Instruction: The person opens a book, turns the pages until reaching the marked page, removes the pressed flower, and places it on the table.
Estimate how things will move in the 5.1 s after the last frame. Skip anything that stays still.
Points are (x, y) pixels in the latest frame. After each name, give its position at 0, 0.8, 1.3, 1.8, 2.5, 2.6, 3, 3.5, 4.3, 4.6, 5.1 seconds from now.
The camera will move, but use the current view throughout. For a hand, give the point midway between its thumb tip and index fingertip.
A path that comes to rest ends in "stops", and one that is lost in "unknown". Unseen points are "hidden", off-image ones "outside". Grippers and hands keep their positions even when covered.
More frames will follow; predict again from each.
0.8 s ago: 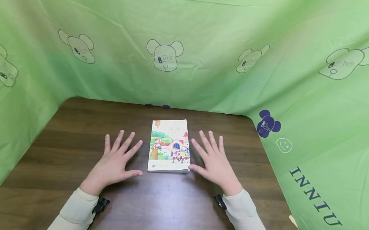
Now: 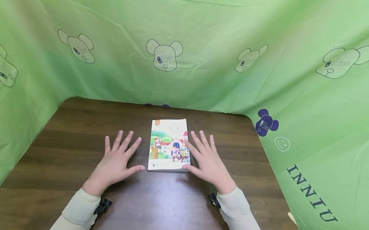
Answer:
illustrated paperback book: (169, 145) (169, 145) (169, 145) (169, 145) (169, 145) (169, 145) (169, 145) (169, 145) (165, 145) (163, 144) (158, 144)
right hand: (193, 153) (188, 158) (187, 161) (188, 161) (188, 158) (188, 157) (195, 148) (198, 149) (193, 156) (188, 161) (187, 164)

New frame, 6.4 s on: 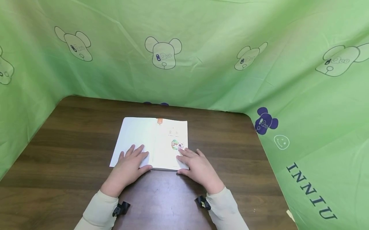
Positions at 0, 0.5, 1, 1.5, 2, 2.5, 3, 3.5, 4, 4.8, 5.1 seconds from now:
left hand: (159, 160) (163, 160) (169, 165) (171, 165) (168, 160) (160, 147) (157, 147) (157, 151) (158, 158) (165, 160) (167, 162)
right hand: (187, 164) (190, 166) (192, 164) (191, 161) (196, 150) (191, 158) (188, 164) (188, 165) (188, 165) (192, 168) (193, 168)

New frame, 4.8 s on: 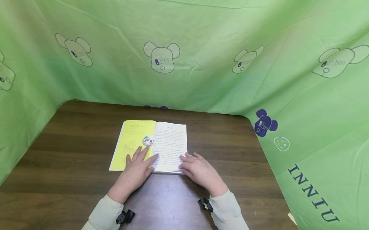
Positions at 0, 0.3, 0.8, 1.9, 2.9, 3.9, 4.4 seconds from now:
left hand: (165, 162) (167, 164) (169, 166) (158, 149) (154, 150) (163, 159) unknown
right hand: (191, 170) (192, 170) (191, 165) (195, 155) (189, 162) (187, 167) (188, 167)

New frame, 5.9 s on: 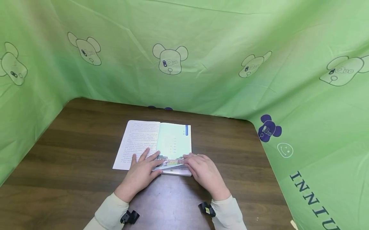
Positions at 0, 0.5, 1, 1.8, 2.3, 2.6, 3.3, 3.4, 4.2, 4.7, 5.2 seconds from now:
right hand: (194, 163) (198, 155) (197, 160) (191, 167) (191, 169) (191, 169) (193, 171) (193, 172) (194, 165) (196, 161) (198, 155)

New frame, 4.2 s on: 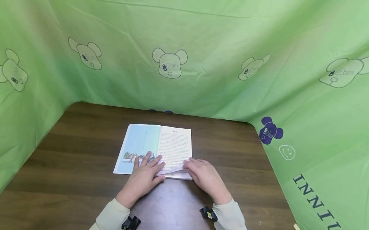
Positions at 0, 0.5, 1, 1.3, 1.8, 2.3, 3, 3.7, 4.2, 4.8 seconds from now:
left hand: (175, 170) (173, 166) (168, 158) (164, 154) (163, 154) (166, 158) (163, 164) (165, 164) (165, 165) (168, 167)
right hand: (195, 168) (197, 164) (199, 158) (197, 161) (190, 171) (191, 172) (191, 173) (192, 173) (192, 174) (195, 175)

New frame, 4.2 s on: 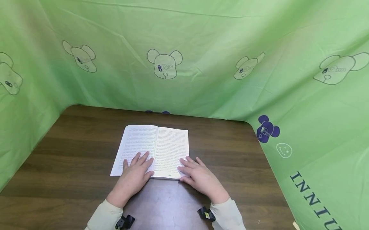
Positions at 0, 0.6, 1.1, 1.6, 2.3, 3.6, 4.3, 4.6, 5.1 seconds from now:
left hand: (162, 166) (165, 168) (170, 171) (168, 169) (161, 155) (163, 164) (163, 164) (165, 166) (169, 170)
right hand: (189, 174) (193, 175) (193, 168) (194, 164) (192, 164) (190, 173) (193, 176) (194, 173) (193, 168)

